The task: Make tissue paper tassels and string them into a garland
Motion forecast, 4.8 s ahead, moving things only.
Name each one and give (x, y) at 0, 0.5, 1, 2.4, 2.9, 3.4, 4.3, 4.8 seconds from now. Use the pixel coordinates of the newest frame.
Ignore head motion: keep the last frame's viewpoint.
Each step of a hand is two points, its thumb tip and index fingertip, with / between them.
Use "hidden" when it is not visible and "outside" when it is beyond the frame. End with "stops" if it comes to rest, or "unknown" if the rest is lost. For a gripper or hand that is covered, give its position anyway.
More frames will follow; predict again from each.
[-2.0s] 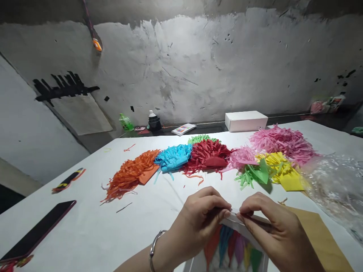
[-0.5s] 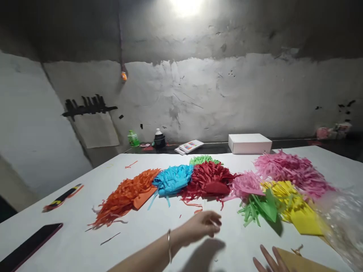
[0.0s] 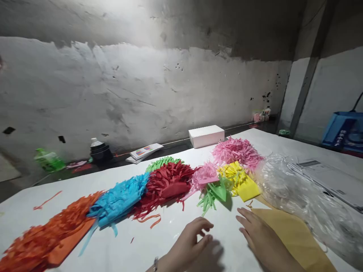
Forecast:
folded stack of yellow fringed tissue: (240, 180) (240, 180) (239, 175) (243, 197) (242, 208) stops
left hand: (211, 235)/(214, 230) (248, 197)/(248, 195) (238, 196)/(249, 194) (239, 192)/(238, 199) (233, 191)/(236, 196) unknown
right hand: (244, 225)/(236, 216) (257, 187)/(258, 182) (252, 188)/(251, 186) (267, 212)/(261, 207) (242, 212)/(242, 210) unknown

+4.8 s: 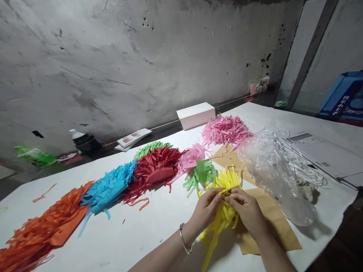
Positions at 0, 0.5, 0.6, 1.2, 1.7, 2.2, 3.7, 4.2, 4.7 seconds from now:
folded stack of yellow fringed tissue: (225, 189) (225, 187) (225, 185) (219, 195) (195, 144) (230, 164) stops
yellow fringed tissue sheets: hidden hidden hidden (249, 201) (270, 211) (252, 214) outside outside outside
left hand: (223, 194)/(228, 191) (219, 199)/(227, 195) (220, 200)/(227, 195) (206, 194)/(206, 195) (175, 130)/(175, 132) (244, 212)/(241, 178) outside/(149, 267) outside outside
right hand: (225, 196)/(226, 205) (226, 199)/(225, 188) (230, 198)/(225, 189) (264, 185)/(257, 178) (298, 207)/(295, 198) (281, 220)/(268, 203) outside outside outside

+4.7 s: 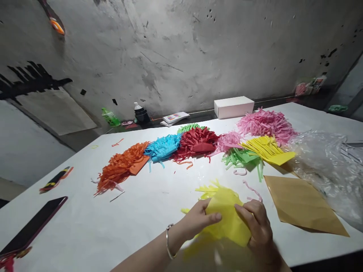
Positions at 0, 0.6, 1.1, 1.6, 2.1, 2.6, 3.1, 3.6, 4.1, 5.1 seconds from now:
yellow fringed tissue sheets: (222, 215) (238, 214) (211, 220) (207, 209) (207, 207) (206, 212) (209, 222) (209, 224) (205, 211) (207, 212)
left hand: (223, 218)/(229, 215) (227, 249)/(229, 240) (180, 208)/(182, 197) (206, 234)/(209, 235) (207, 230)/(211, 234) (205, 235)/(209, 239) (200, 213)/(199, 223) (200, 213)/(199, 222) (201, 211)/(199, 220) (206, 221)/(209, 223)
right hand: (244, 217)/(235, 207) (269, 205)/(254, 193) (237, 230)/(225, 221) (227, 238)/(222, 227) (228, 230)/(222, 231) (235, 230)/(226, 230) (228, 205)/(231, 212) (236, 226)/(239, 230) (228, 225)/(214, 221) (223, 222)/(219, 222)

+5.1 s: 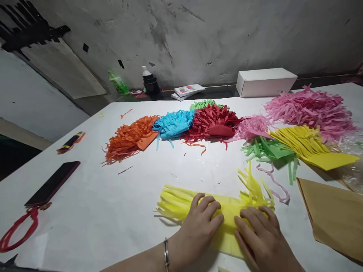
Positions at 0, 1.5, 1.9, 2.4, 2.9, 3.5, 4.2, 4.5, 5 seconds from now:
yellow fringed tissue sheets: (226, 215) (230, 240) stops
yellow tissue tassel: hidden (225, 218) (227, 221) (227, 220) (221, 219) (229, 219) (229, 205) (262, 200) (297, 217)
left hand: (219, 218)/(223, 220) (219, 217)/(219, 224) (215, 218)/(216, 227) (209, 216)/(210, 221) (216, 219)/(215, 227) (213, 214)/(213, 220) (232, 235)/(234, 232) (233, 247)/(239, 231) (285, 215)/(289, 218)
right hand: (243, 227)/(235, 223) (235, 224)/(228, 221) (249, 225)/(236, 227) (248, 215)/(244, 220) (231, 222)/(228, 232) (247, 218)/(241, 222) (246, 214)/(238, 215) (305, 206)/(300, 203) (328, 240)/(298, 219)

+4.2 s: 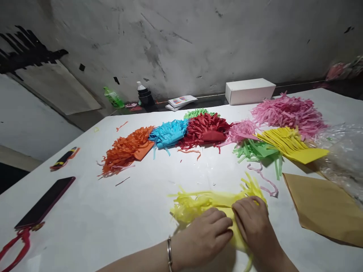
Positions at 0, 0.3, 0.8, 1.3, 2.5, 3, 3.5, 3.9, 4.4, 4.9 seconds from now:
yellow tissue tassel: (224, 203) (253, 196) (277, 203) (286, 206) hidden hidden (327, 211) (325, 210) (331, 201) (321, 203)
crumpled clear plastic bag: (343, 159) (343, 159) (343, 159) (343, 159) (343, 159) outside (355, 191) (331, 195) stops
small gold wire tie: hidden hidden hidden hidden hidden hidden (328, 176) (340, 176) (360, 175) (344, 183)
left hand: (228, 231)/(230, 228) (230, 243)/(235, 227) (265, 201)/(270, 204) (304, 209)/(285, 216) (337, 196)/(342, 190) (320, 181)/(314, 180) (320, 187)/(322, 192) (329, 187)/(334, 190) outside/(346, 178) (348, 186)/(331, 185)
right hand: (239, 210)/(232, 212) (287, 195)/(283, 194) (303, 220)/(280, 206) (287, 217)/(286, 204) unknown

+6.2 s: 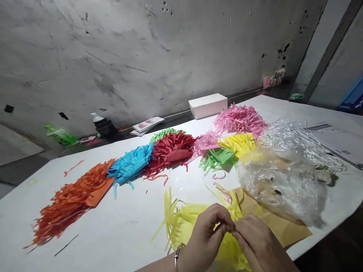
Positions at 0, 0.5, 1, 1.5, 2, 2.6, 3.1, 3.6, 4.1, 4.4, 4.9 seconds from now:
yellow fringed tissue sheets: (192, 221) (192, 221) (192, 221) (192, 221) (192, 221) (192, 221) (192, 221) (192, 221) (192, 221) (192, 221) (198, 231)
yellow tissue tassel: (230, 243) (223, 242) (221, 245) (218, 247) (220, 248) (220, 250) (219, 248) (217, 246) (216, 245) (211, 235) (114, 248)
small gold wire tie: (234, 220) (228, 225) (222, 229) (219, 230) (220, 230) hidden hidden hidden hidden hidden hidden
left hand: (230, 222)/(232, 230) (227, 222)/(224, 225) (219, 228)/(219, 228) (217, 228)/(217, 228) (221, 232)/(218, 226) (213, 236)/(217, 238) (209, 235)/(216, 238) (208, 235)/(214, 236) (209, 228)/(215, 233) (192, 221)/(196, 228) (120, 206)/(123, 202)
right hand: (236, 229)/(235, 242) (229, 230)/(228, 240) (227, 234)/(223, 241) (224, 235)/(222, 241) (224, 234)/(223, 241) (224, 239)/(222, 245) (223, 239)/(221, 243) (223, 233)/(220, 240) (221, 235)/(216, 240) (225, 242)/(221, 228) (208, 261)/(206, 251)

